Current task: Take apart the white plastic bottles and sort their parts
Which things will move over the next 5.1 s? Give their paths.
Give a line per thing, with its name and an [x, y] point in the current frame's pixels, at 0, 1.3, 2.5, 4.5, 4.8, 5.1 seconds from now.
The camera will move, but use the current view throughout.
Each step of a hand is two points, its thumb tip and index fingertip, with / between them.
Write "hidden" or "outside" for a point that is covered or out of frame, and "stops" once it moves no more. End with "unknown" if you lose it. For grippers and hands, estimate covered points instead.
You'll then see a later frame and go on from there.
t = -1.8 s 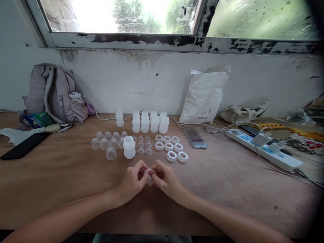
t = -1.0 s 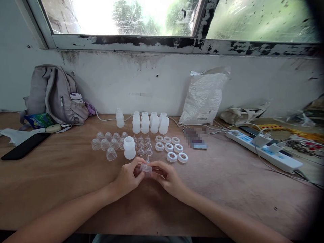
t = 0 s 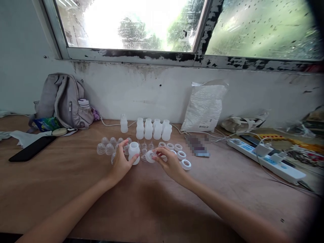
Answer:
white plastic bottle: [134, 153] [139, 179] [141, 168] [150, 145] [149, 138] [152, 157]
white screw ring: [150, 157] [147, 160] [149, 163] [157, 139] [156, 132] [158, 144]
clear silicone nipple: [153, 155] [149, 154] [152, 160] [158, 137] [157, 130] [160, 141]
left hand: [136, 153]/[129, 141] [146, 181]/[147, 179] [143, 175]/[141, 169] [156, 153]/[153, 143] [154, 143]/[150, 132] [151, 168]/[149, 151]
right hand: [154, 157]/[154, 155] [150, 168]/[142, 157] [151, 160]/[152, 159] [148, 140]/[150, 140] [148, 131]/[149, 131] [150, 142]/[153, 143]

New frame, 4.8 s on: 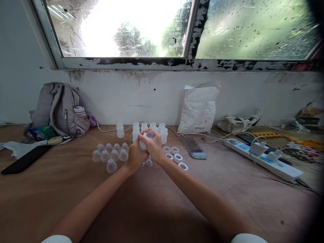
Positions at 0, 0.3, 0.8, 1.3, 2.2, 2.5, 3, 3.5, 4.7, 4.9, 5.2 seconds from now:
white plastic bottle: [144, 143] [146, 163] [144, 171] [141, 173] [142, 173] [143, 175] [140, 169] [139, 174] [132, 165] [133, 164] [146, 158]
white screw ring: [149, 136] [152, 149] [145, 163] [140, 163] [141, 163] [146, 164] [150, 164] [150, 172] [148, 157] [149, 157] [156, 157]
clear silicone nipple: [149, 134] [153, 146] [146, 160] [140, 158] [141, 158] [147, 159] [156, 162] [157, 171] [155, 156] [155, 156] [154, 146]
clear dome cap: [111, 166] [111, 166] [114, 164] [136, 152] [141, 160] [147, 160] [156, 161] [162, 171] [157, 155] [155, 155] [158, 153]
left hand: [148, 147]/[144, 137] [146, 174]/[143, 156] [119, 164]/[116, 157] [142, 157]/[141, 143] [144, 167]/[145, 153] [146, 178]/[143, 153] [144, 178]/[145, 166] [138, 180]/[142, 168] [144, 167]/[145, 164] [146, 171]/[145, 167] [151, 169]/[150, 164]
right hand: [140, 136]/[142, 136] [143, 147]/[147, 148] [137, 175]/[143, 164] [134, 183]/[137, 173] [135, 183]/[134, 166] [149, 191]/[143, 159] [151, 172]/[147, 159] [153, 181]/[149, 164] [156, 134]/[146, 145] [150, 139]/[143, 152] [154, 137]/[153, 152]

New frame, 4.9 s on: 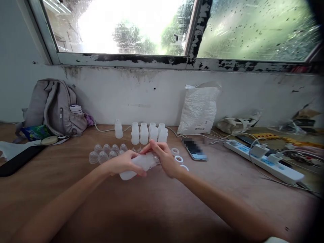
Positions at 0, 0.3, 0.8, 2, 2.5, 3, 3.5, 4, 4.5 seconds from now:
white plastic bottle: [133, 169] [146, 163] [142, 140] [125, 131] stops
white screw ring: [150, 161] [157, 161] [151, 136] [126, 125] stops
clear silicone nipple: [155, 159] [155, 148] [155, 133] hidden hidden hidden hidden hidden hidden
clear dome cap: [156, 159] [161, 158] [155, 133] [127, 121] stops
white plastic bottle: [135, 126] [135, 126] [135, 126] [135, 126] [135, 126] [135, 126] [142, 106] [136, 139] [121, 132]
left hand: [146, 175]/[145, 171] [152, 174]/[150, 167] [148, 149]/[144, 142] [111, 132]/[110, 126] [115, 135]/[114, 130] [123, 139]/[123, 136] [125, 146]/[125, 147] [138, 151]/[141, 130] [124, 132]/[120, 127]
right hand: [151, 141]/[143, 155] [156, 139]/[154, 155] [156, 124]/[151, 129] [126, 122]/[126, 118] [130, 119]/[131, 118] [135, 122]/[136, 120] [147, 104]/[149, 100] [141, 137]/[143, 131] [154, 139]/[152, 134]

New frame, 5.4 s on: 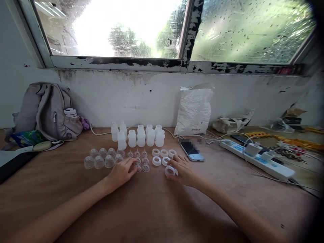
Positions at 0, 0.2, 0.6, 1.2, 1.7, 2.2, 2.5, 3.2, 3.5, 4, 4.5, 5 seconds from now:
white screw ring: [171, 173] [169, 176] [167, 180] [146, 180] [151, 169] [145, 178] [146, 175] stops
clear silicone nipple: [138, 168] [137, 168] [140, 170] [142, 179] [143, 172] [145, 178] [145, 175] stops
left hand: [137, 168]/[137, 162] [140, 170]/[139, 165] [141, 175]/[143, 169] [144, 182]/[148, 175] [145, 179]/[143, 171] [147, 183]/[147, 174] [146, 183]/[146, 169] [142, 179]/[145, 168] [142, 176]/[146, 167] [144, 172]/[149, 169] stops
right hand: [169, 177]/[168, 166] [167, 180]/[165, 174] [168, 188]/[163, 177] [146, 190]/[144, 176] [153, 176]/[153, 161] [149, 186]/[143, 172] [148, 184]/[144, 170] stops

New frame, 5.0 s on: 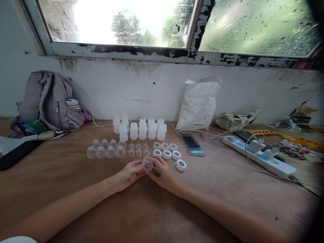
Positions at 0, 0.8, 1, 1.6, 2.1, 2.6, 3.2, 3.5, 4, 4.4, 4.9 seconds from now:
white screw ring: [148, 165] [146, 166] [145, 166] [146, 167] [147, 171] [147, 170] [147, 170] [146, 170] [147, 172] [147, 171] [151, 168]
clear silicone nipple: [148, 165] [146, 165] [145, 165] [146, 166] [147, 171] [147, 170] [147, 170] [146, 170] [147, 172] [147, 171] [150, 169]
left hand: [145, 164]/[149, 161] [146, 165]/[146, 161] [145, 163]/[145, 161] [147, 168]/[144, 165] [147, 170]/[145, 167] [146, 173]/[147, 166] [147, 171]/[147, 166] [147, 168]/[145, 168] [148, 168]/[147, 169] [147, 167]/[148, 167] [149, 176]/[150, 164]
right hand: [149, 172]/[146, 160] [150, 166]/[145, 167] [150, 165]/[147, 162] [149, 167]/[147, 164] [149, 170]/[147, 170] [150, 171]/[149, 168] [150, 171]/[149, 168] [148, 168]/[148, 168] [149, 168]/[150, 170] [149, 168]/[148, 165] [147, 168]/[151, 163]

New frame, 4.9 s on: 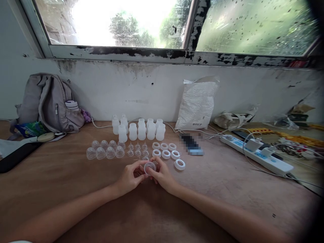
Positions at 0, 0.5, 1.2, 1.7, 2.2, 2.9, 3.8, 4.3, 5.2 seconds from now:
white screw ring: [150, 168] [149, 167] [143, 170] [140, 171] [143, 168] [143, 170] [141, 169] [142, 171] [148, 170]
clear silicone nipple: [149, 169] [149, 167] [143, 170] [140, 170] [143, 168] [143, 170] [141, 168] [142, 170] [147, 169]
left hand: [148, 176]/[149, 164] [146, 170]/[147, 164] [144, 166]/[145, 167] [146, 171]/[144, 169] [142, 171]/[145, 165] [142, 167]/[146, 167] [144, 170]/[144, 166] [146, 169]/[143, 166] [146, 170]/[148, 164]
right hand: [146, 168]/[150, 164] [148, 166]/[147, 164] [147, 172]/[141, 163] [146, 174]/[140, 164] [146, 174]/[143, 165] [145, 176]/[143, 168] [145, 174]/[141, 164] [146, 172]/[142, 164] [145, 170]/[148, 166]

